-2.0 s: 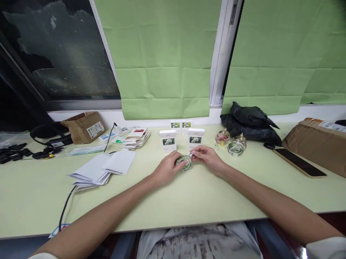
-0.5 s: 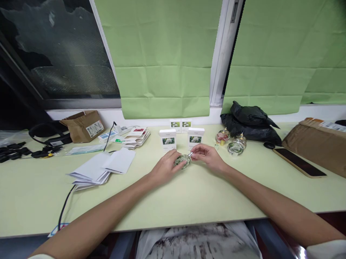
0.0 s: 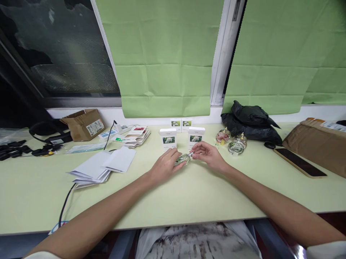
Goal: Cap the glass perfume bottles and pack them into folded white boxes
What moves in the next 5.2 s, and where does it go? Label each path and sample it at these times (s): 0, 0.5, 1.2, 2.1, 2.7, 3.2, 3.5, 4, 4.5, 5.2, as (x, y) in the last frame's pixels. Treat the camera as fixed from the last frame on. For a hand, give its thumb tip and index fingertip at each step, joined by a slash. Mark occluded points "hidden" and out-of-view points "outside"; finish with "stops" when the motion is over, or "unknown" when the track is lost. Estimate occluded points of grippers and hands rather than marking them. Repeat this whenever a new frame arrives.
right hand: (193, 157)/(193, 150) (193, 156)/(193, 149) (194, 155)/(196, 146) (194, 157)/(197, 151) (194, 159)/(198, 152) (194, 158)/(198, 151) (193, 155)/(194, 150) (194, 154)/(191, 151) (193, 155)/(189, 148) (210, 141)/(208, 138)

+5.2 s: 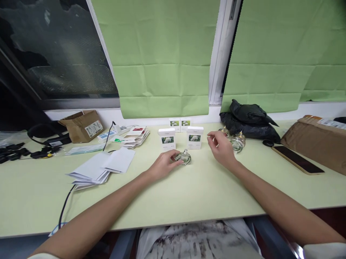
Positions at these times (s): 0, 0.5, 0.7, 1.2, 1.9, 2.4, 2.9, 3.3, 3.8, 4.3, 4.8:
gold perfume cap: (213, 146) (211, 146) (210, 146) (196, 149) (190, 151) (189, 152) (188, 152) (187, 152) (182, 151) (180, 151) (180, 151)
right hand: (209, 140)/(207, 138) (214, 148)/(213, 143) (213, 149)/(210, 145) (198, 149)/(194, 145) (193, 152)/(192, 148) (193, 153)/(193, 152) (192, 154)/(190, 154) (190, 156)/(187, 149) (189, 161)/(185, 151) stops

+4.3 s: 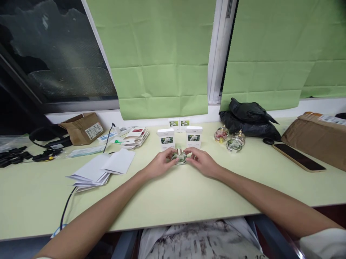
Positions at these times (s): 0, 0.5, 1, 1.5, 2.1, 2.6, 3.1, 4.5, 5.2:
round clear glass perfume bottle: (180, 159) (179, 159) (177, 160) (177, 160) (177, 159) (173, 155) (172, 154) (167, 153) (167, 153)
round clear glass perfume bottle: (234, 145) (234, 145) (234, 145) (234, 145) (234, 145) (234, 145) (234, 145) (229, 145) (208, 152)
gold perfume cap: (180, 151) (179, 151) (177, 153) (177, 152) (176, 152) (173, 147) (173, 146) (168, 147) (168, 147)
left hand: (179, 160)/(180, 155) (179, 165)/(178, 157) (180, 163)/(176, 160) (179, 162)/(176, 160) (177, 162)/(178, 158) (172, 158)/(173, 151) (171, 157)/(172, 150) (165, 144)/(163, 138) (181, 165)/(183, 158)
right hand: (188, 159)/(184, 154) (188, 161)/(183, 154) (188, 163)/(181, 154) (188, 162)/(181, 154) (188, 164)/(182, 153) (190, 164)/(183, 155) (196, 154)/(193, 150) (233, 137)/(231, 136) (208, 143)/(208, 144)

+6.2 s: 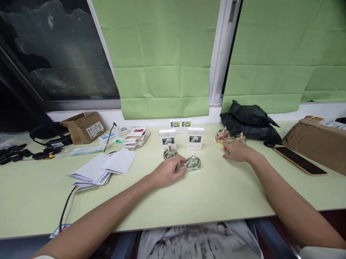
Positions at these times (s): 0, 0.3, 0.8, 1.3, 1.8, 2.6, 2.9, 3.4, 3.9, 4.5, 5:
small silver spray pump: (219, 152) (211, 151) (200, 150) (194, 153) (193, 155) stops
right hand: (226, 155)/(227, 152) (233, 153)/(228, 153) (202, 151)/(199, 152) (196, 152)/(194, 151) (196, 153)/(195, 153) (196, 155)/(196, 154) (196, 156)/(196, 155) stops

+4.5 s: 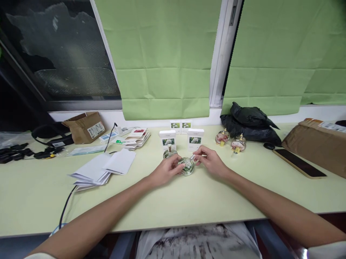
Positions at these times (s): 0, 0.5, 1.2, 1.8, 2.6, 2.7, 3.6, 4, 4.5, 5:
round clear glass perfume bottle: (186, 166) (186, 166) (186, 165) (184, 160) stops
left hand: (185, 165)/(182, 166) (185, 165)/(182, 166) (185, 164)/(183, 165) (184, 165)/(182, 161) (183, 165)/(181, 160) (183, 165)/(181, 159) (184, 164)/(182, 159) (184, 164)/(182, 160) (184, 164)/(181, 160) (184, 164)/(181, 162)
right hand: (194, 156)/(196, 157) (195, 156)/(196, 158) (195, 155)/(196, 157) (196, 154)/(195, 152) (197, 156)/(197, 147) (197, 156)/(197, 148) (196, 155)/(197, 153) (196, 155)/(197, 153) (196, 155)/(197, 155) (195, 155)/(198, 157)

